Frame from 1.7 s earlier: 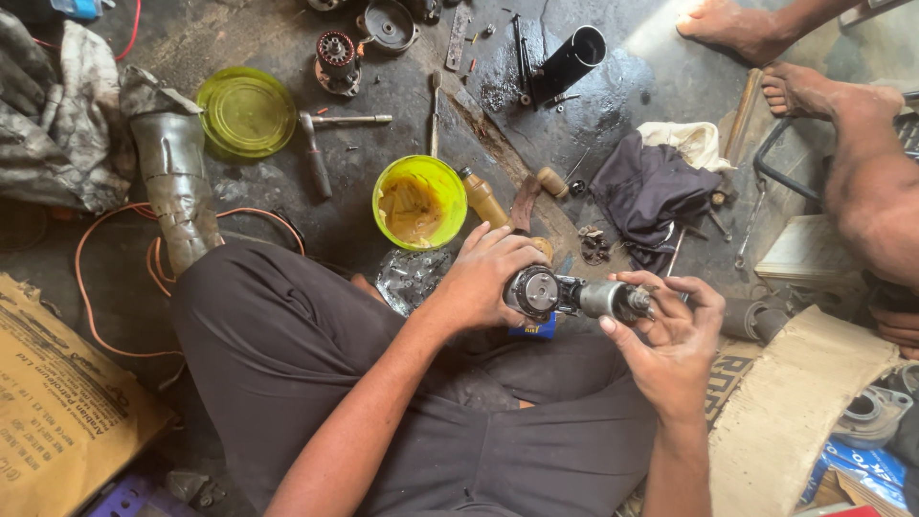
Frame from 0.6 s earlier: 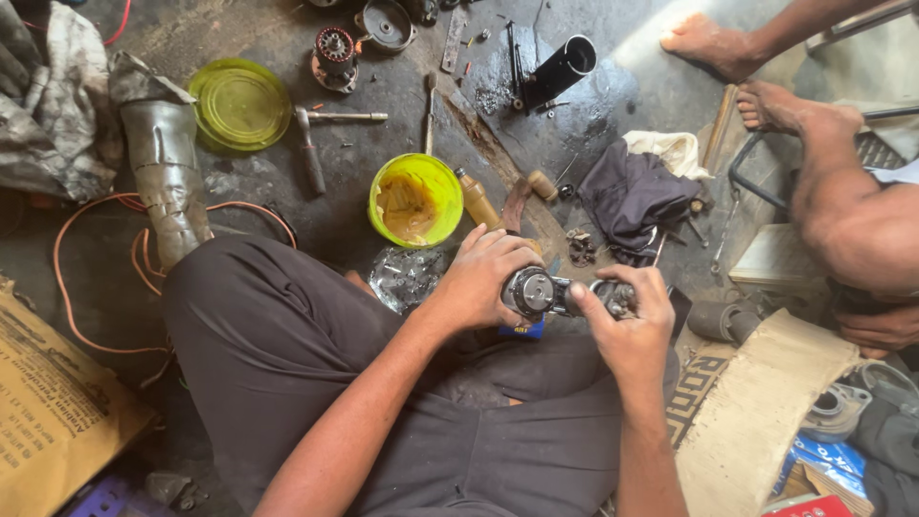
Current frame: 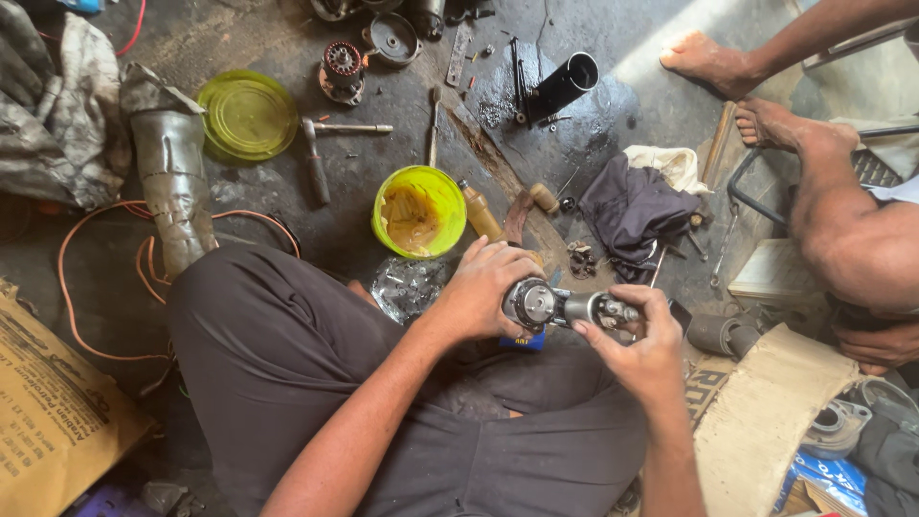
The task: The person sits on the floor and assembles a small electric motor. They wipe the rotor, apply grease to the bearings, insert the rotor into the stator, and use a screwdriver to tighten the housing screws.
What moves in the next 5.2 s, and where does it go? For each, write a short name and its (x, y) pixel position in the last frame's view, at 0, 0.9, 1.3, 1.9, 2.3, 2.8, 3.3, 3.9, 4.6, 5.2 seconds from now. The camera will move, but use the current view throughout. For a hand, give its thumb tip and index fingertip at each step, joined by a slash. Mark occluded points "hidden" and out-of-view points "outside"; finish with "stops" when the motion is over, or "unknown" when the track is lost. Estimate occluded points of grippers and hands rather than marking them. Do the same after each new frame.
cylindrical metal solenoid: (597, 309) (651, 313) (690, 360) (689, 417) (668, 416) (663, 406) (618, 315) (591, 313) (592, 314) (585, 311)
left hand: (520, 333)/(538, 275) (522, 337)/(540, 277) (580, 340)/(568, 308) (602, 393)/(604, 398) (594, 407)/(599, 413) (584, 389)/(590, 397) (537, 344)/(533, 256) (531, 337)/(530, 254) (535, 339)/(543, 269) (565, 336)/(593, 269)
right hand: (582, 326)/(616, 292) (638, 331)/(668, 290) (684, 387)/(730, 348) (677, 446)/(719, 395) (635, 428)/(689, 390) (654, 432)/(690, 377) (606, 332)/(633, 294) (580, 332)/(599, 291) (580, 331)/(606, 293) (560, 330)/(615, 285)

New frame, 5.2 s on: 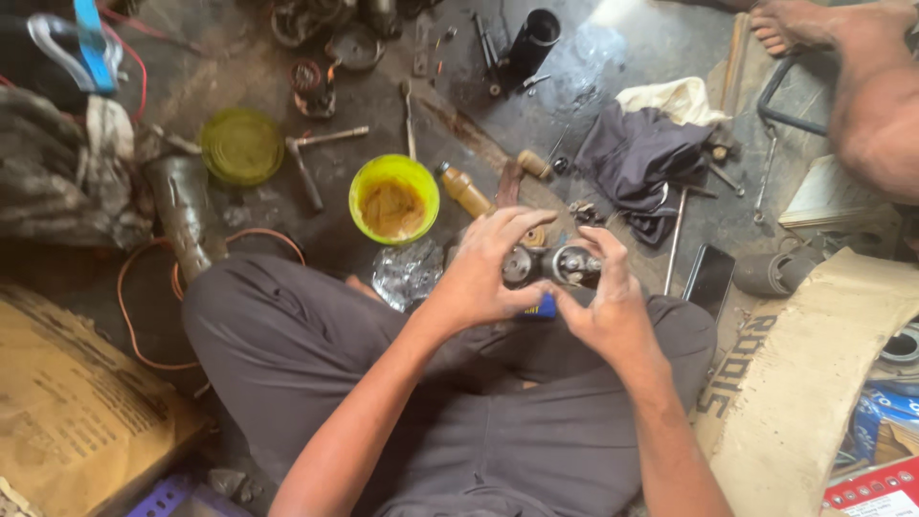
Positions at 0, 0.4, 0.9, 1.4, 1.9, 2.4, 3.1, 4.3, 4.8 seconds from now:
silver motor housing: (517, 267) (490, 257) (477, 244) (482, 264) (486, 258) (485, 258) (476, 255) (483, 254) (484, 253)
cylindrical metal solenoid: (572, 264) hidden hidden hidden (529, 255) (529, 256) hidden hidden hidden
small housing screw: (536, 79) (536, 79) (536, 79) (536, 79) (544, 152) (553, 235) (480, 268) hidden hidden
left hand: (546, 291)/(556, 218) (556, 291)/(561, 268) (528, 279)/(524, 259) (483, 283)/(453, 247) (497, 275)/(466, 242) (495, 281)/(466, 241) (483, 290)/(477, 223) (488, 289)/(484, 227) (490, 287)/(483, 226)
right hand: (552, 288)/(594, 232) (539, 291)/(584, 256) (513, 277)/(530, 249) (546, 222)/(545, 204) (543, 62)/(533, 54) (565, 228)/(568, 212) (501, 275)/(507, 257) (497, 266)/(508, 258) (493, 262)/(507, 259)

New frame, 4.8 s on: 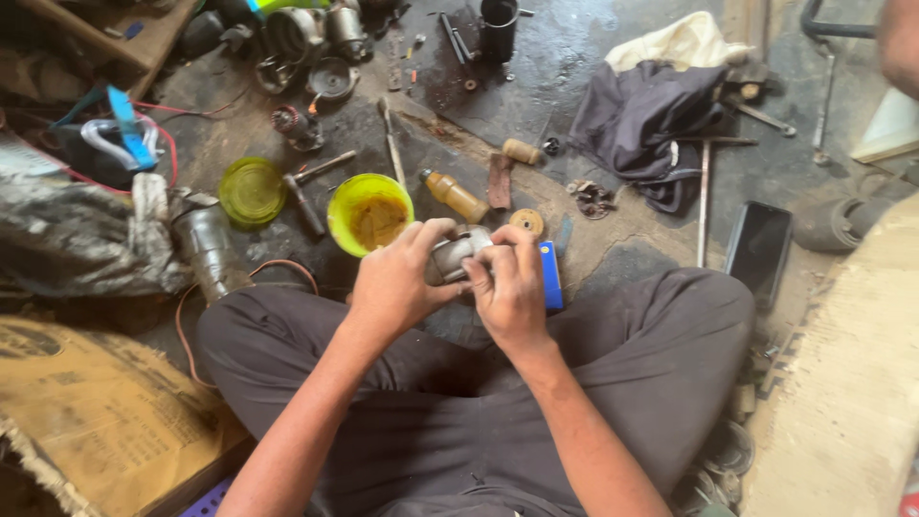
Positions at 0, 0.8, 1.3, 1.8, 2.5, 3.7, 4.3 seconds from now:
long T-handle socket wrench: (705, 201) (704, 203) (785, 206) (589, 222) (579, 214) stops
right hand: (466, 262)/(482, 256) (700, 174)/(716, 172) (848, 167)/(851, 148) (646, 205)/(638, 193) (625, 190)/(623, 187) (620, 190)/(610, 180) (618, 188)/(607, 179)

